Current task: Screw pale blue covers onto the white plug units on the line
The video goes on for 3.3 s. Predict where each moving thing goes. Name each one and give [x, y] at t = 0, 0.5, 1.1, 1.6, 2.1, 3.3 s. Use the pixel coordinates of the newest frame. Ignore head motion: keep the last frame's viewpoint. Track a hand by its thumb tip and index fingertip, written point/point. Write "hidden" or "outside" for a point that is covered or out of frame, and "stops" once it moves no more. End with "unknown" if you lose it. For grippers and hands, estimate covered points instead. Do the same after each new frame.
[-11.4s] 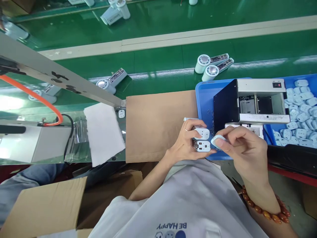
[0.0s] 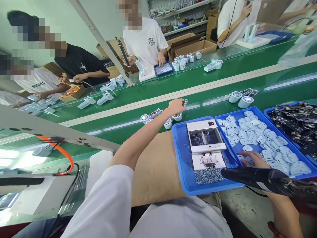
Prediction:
pair of white plug units: [176, 114] [181, 114] [160, 129] [163, 171] [160, 172] [169, 168]
pale blue cover: hidden hidden [235, 230] hidden hidden [168, 162]
left hand: [186, 109]/[182, 105] [186, 114]/[181, 113] [169, 135]/[163, 125] [173, 180]/[159, 150] [175, 179]/[160, 154] [180, 174]/[165, 166]

